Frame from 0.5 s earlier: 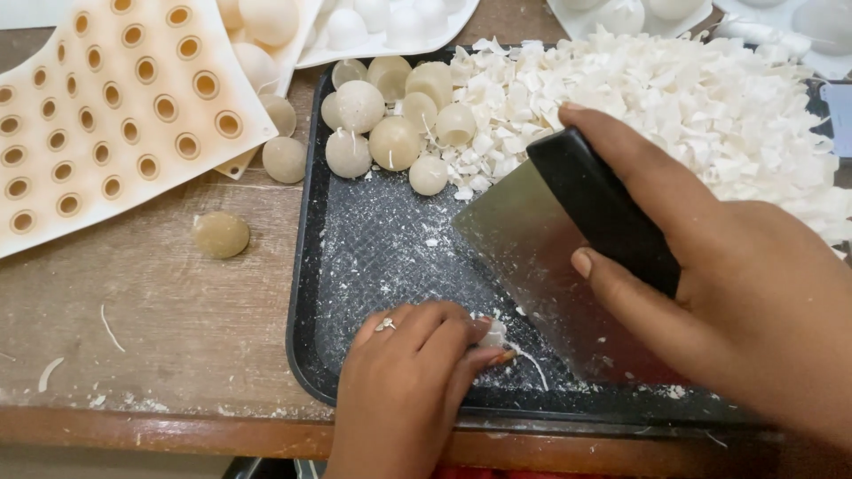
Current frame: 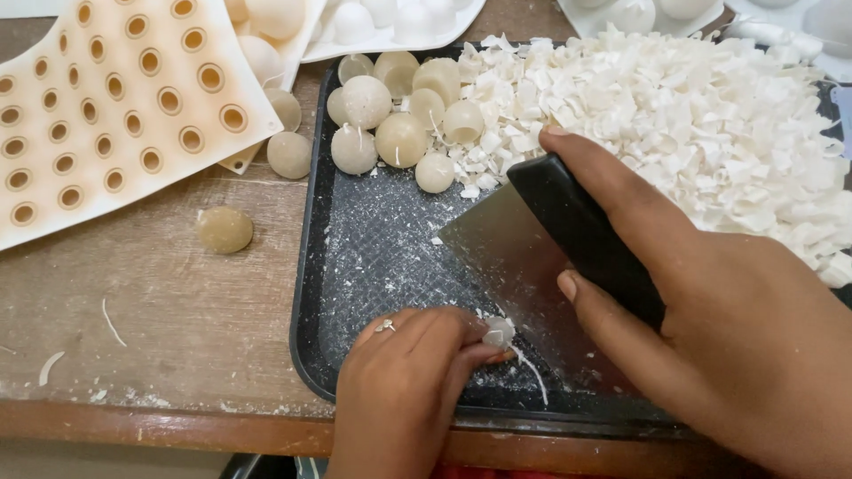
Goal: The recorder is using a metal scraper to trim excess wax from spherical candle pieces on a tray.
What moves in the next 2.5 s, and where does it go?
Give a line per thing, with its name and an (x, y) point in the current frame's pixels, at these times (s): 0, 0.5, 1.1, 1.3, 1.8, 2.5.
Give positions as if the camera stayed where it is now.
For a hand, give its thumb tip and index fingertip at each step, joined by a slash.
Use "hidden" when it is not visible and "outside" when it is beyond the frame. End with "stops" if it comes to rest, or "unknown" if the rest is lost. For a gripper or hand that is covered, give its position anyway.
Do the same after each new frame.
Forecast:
metal scraper with black handle: (559, 273) (662, 194) (631, 228) (650, 225) (678, 222) (651, 214)
left hand: (496, 348)/(472, 339) (496, 350)/(469, 344) (494, 351)/(465, 351) stops
right hand: (565, 289)/(577, 141) (669, 208)/(693, 98) (621, 210)/(625, 98) (652, 209)/(661, 90) (690, 215)/(693, 60) (663, 217)/(661, 64)

